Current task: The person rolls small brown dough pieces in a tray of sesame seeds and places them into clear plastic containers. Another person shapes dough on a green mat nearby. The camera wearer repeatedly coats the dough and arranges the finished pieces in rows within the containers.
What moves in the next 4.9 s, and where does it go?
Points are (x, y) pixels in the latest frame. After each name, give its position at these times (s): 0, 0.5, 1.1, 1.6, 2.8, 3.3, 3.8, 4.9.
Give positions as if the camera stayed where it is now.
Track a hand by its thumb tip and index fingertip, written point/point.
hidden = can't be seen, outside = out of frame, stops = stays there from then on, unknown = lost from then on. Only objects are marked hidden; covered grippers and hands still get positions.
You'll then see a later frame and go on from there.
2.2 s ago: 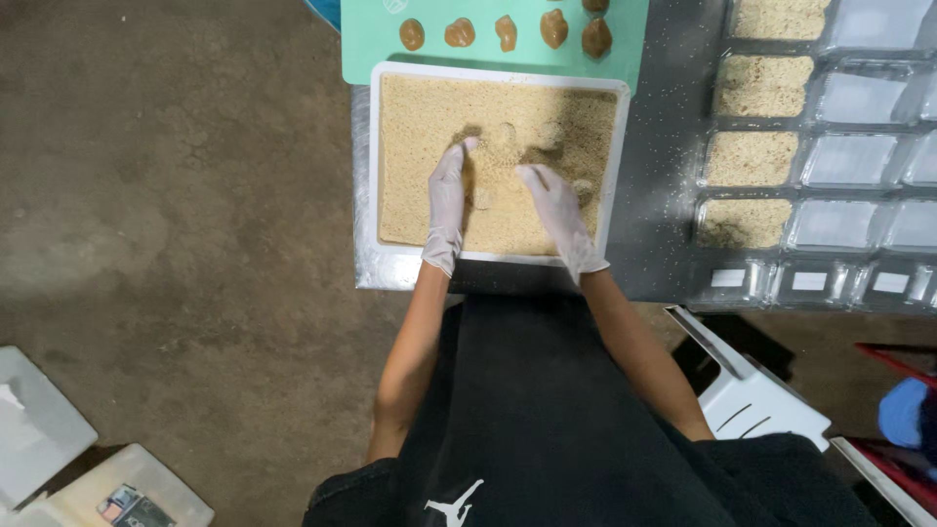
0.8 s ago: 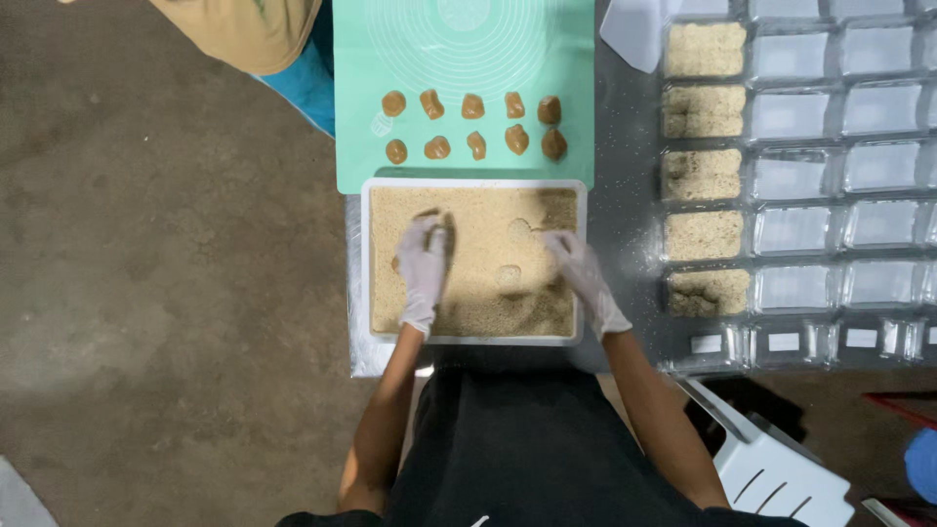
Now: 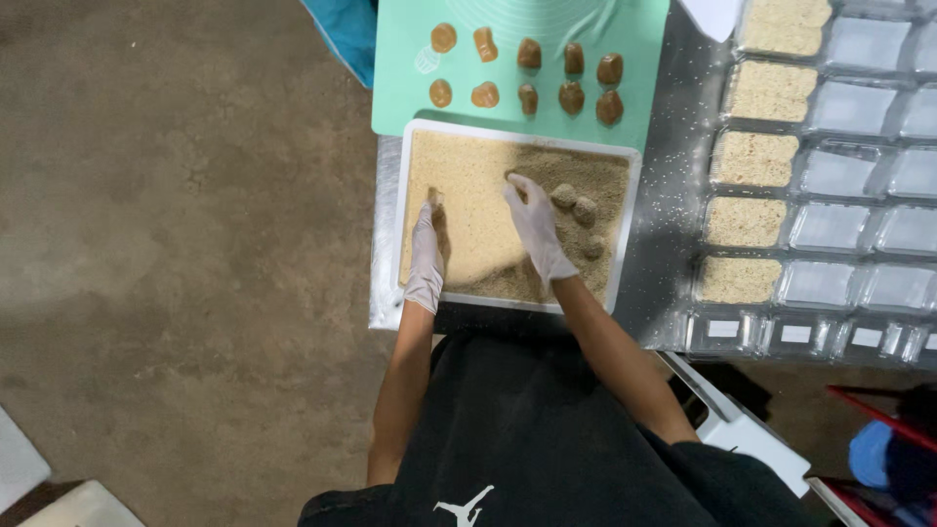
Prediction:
sesame-coated dough ball: (586, 211) (586, 211) (586, 211) (586, 211) (586, 211) (573, 197) hidden hidden
sesame-coated dough ball: (435, 198) (439, 203) (454, 204) (486, 219) (528, 219) hidden hidden hidden
handful of sesame-coated dough balls: hidden hidden hidden hidden hidden hidden (568, 217) (534, 240)
left hand: (427, 204)/(436, 194) (431, 205)/(437, 197) (438, 203)/(447, 194) (443, 195)/(458, 184) (526, 202)/(533, 194) (560, 192)/(568, 178) (550, 198)/(556, 193) (511, 222)/(535, 215)
right hand: (498, 191)/(501, 180) (489, 192)/(487, 190) (495, 192)/(493, 190) (510, 202)/(504, 200) (583, 227)/(580, 216) (566, 210)/(574, 197) (601, 210)/(588, 200) (586, 226)/(572, 200)

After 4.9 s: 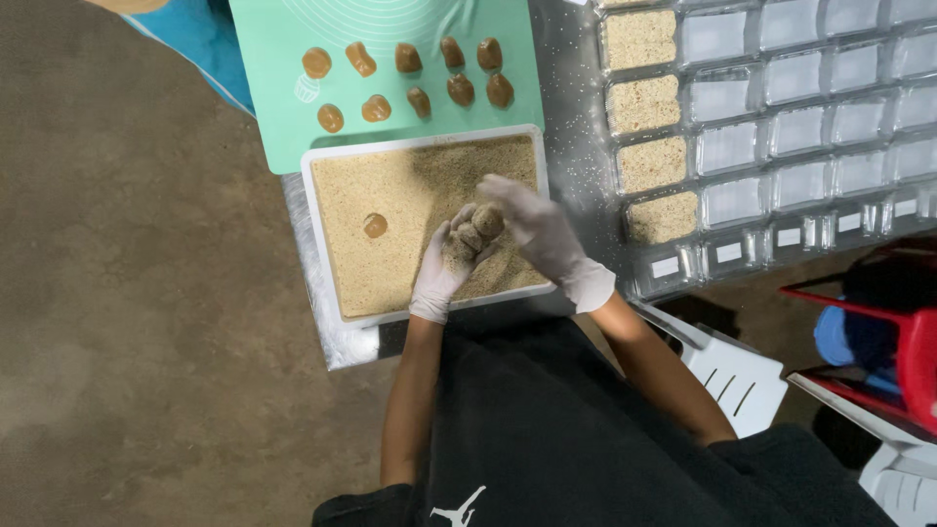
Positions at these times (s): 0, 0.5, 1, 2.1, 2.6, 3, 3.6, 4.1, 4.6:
handful of sesame-coated dough balls: (473, 234) (465, 232) (464, 230) (435, 241) outside outside outside outside outside
left hand: (444, 222)/(468, 209) (441, 222)/(460, 202) (438, 218)/(456, 201) (434, 213)/(441, 202) outside outside outside outside outside
right hand: (512, 212)/(490, 190) (519, 238)/(515, 227) (504, 227)/(492, 221) (489, 227)/(485, 218) outside outside outside outside outside

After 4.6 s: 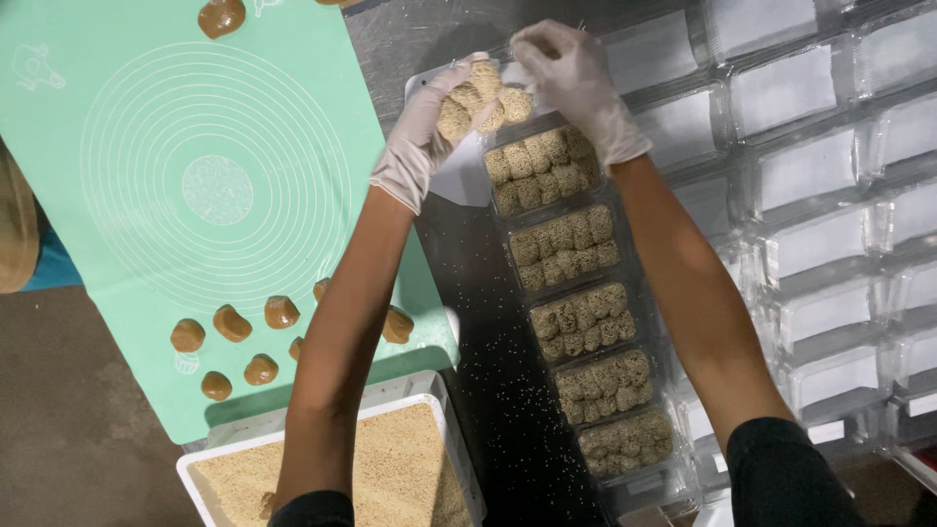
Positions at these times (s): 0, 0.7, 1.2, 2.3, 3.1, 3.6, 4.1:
handful of sesame-coated dough balls: (471, 102) (511, 92) (518, 98) (526, 90) (525, 101) (526, 94) (511, 102)
left hand: (465, 63)/(479, 64) (517, 93)/(515, 80) (496, 106)/(493, 86) (530, 107)/(513, 68) (486, 94)/(508, 79) (506, 66)/(515, 50) (521, 48)/(515, 50)
right hand: (518, 57)/(513, 51) (525, 81)/(532, 56) (519, 89)/(536, 63) (542, 95)/(527, 65) (550, 79)/(552, 72) (525, 101)/(541, 59) (521, 108)/(535, 79)

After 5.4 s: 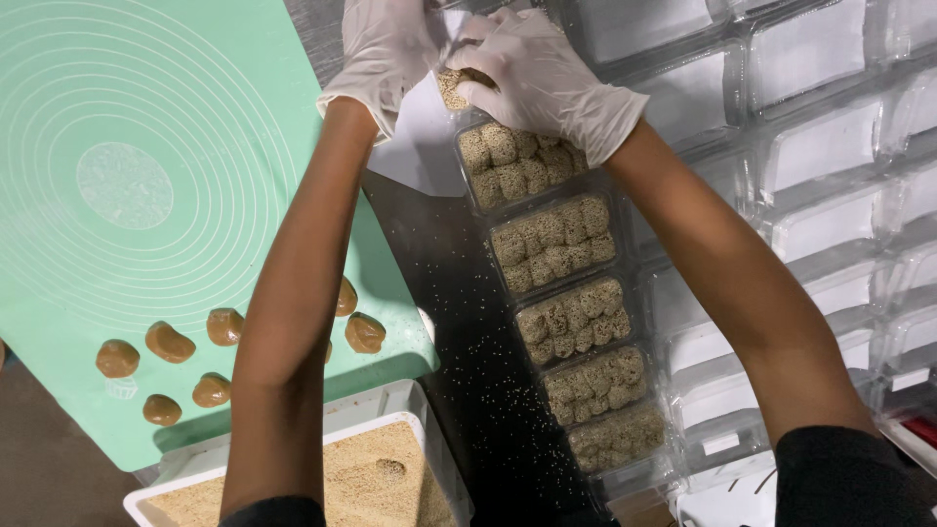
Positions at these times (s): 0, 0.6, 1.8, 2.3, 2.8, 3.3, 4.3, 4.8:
handful of sesame-coated dough balls: (463, 86) (463, 84) (476, 86) (505, 72) (510, 58) (510, 58) hidden hidden
brown dough piece: hidden hidden hidden hidden hidden outside (368, 468) (392, 448)
sesame-coated dough ball: (391, 468) (391, 468) (391, 468) (391, 468) (391, 468) (408, 438) (432, 394) (466, 389)
left hand: (435, 33)/(431, 7) (440, 32)/(417, 12) (438, 67)/(444, 49) (462, 76)/(480, 45) (466, 72)/(486, 51) (376, 338)/(396, 359) (398, 436)/(378, 415) (413, 418)/(400, 399)
right hand: (466, 90)/(459, 67) (469, 99)/(452, 59) (508, 60)/(478, 60) (517, 47)/(504, 40) (541, 28)/(537, 26) (534, 268)/(545, 299) (426, 402)/(426, 376) (437, 426)/(459, 392)

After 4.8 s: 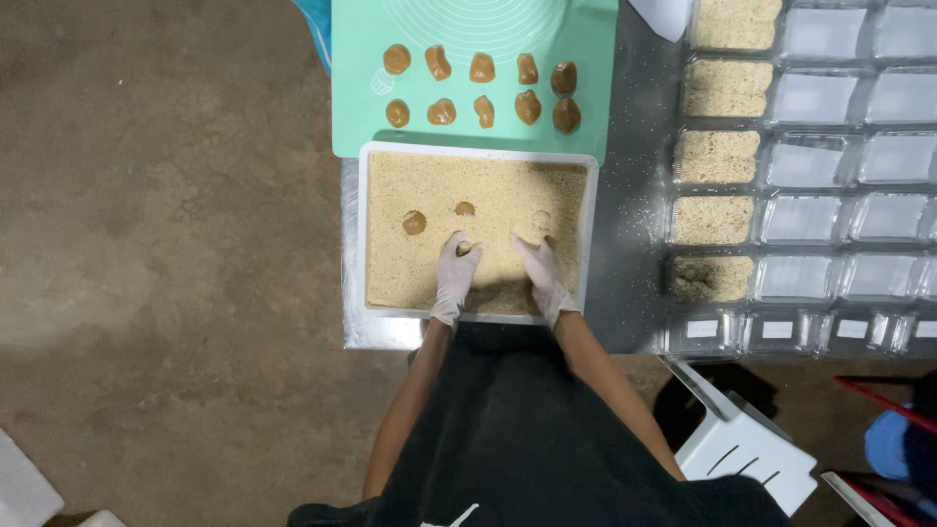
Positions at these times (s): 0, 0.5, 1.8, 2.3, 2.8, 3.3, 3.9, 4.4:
brown dough piece: (414, 222) (414, 222) (422, 223) (428, 223) (440, 225) (445, 230) (461, 221) hidden
brown dough piece: (464, 209) (464, 209) (464, 215) (467, 215) (462, 222) (487, 223) (479, 212) hidden
brown dough piece: (467, 246) (448, 252) hidden (435, 277) (437, 265) (438, 254) (464, 237) hidden
sesame-coated dough ball: (543, 221) (548, 215) hidden (541, 234) (541, 234) (534, 219) (484, 229) hidden
left hand: (478, 245)/(466, 232) (463, 246)/(455, 232) (427, 224)/(427, 210) (435, 229)/(434, 216) (436, 221)/(440, 212) (451, 255)/(436, 233) (462, 223)/(458, 210) (456, 231)/(467, 213)
right hand: (512, 241)/(524, 238) (536, 218)/(542, 208) (479, 212)/(476, 201) (464, 227)/(467, 211) (449, 227)/(456, 212) (523, 231)/(528, 207) (477, 225)/(477, 216) (488, 239)/(479, 210)

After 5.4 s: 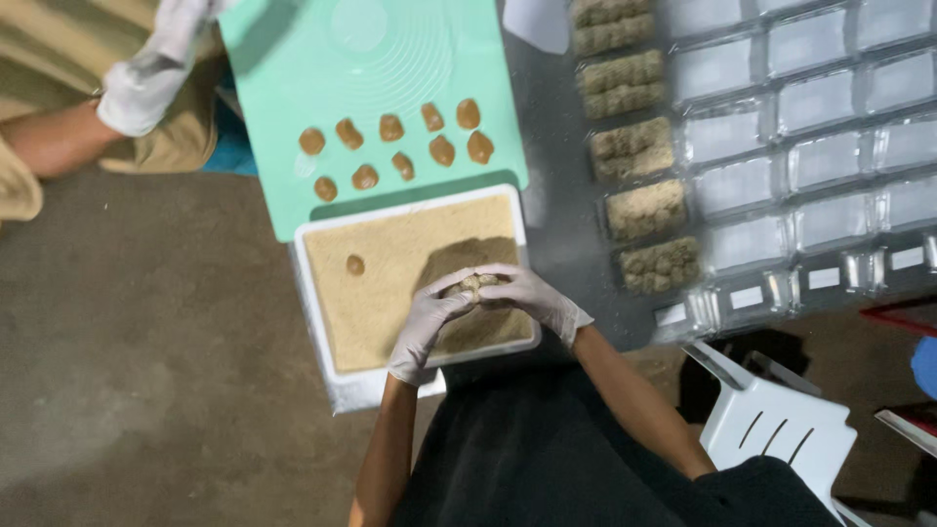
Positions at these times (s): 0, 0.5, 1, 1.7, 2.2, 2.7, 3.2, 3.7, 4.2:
handful of sesame-coated dough balls: (476, 285) (581, 7) outside outside outside outside outside hidden hidden
brown dough piece: (354, 265) (354, 265) (354, 265) (354, 265) (354, 265) (354, 265) (391, 272) (398, 257) (441, 256)
left hand: (468, 292)/(470, 271) (570, 24)/(572, 5) outside outside outside (521, 175)/(519, 164) (385, 260)/(380, 253) (384, 266)/(400, 257) (422, 263)/(434, 255)
right hand: (484, 289)/(472, 272) (598, 5)/(582, 0) outside outside outside (528, 94)/(523, 86) (421, 263)/(429, 246) (422, 262)/(414, 252) (444, 243)/(438, 239)

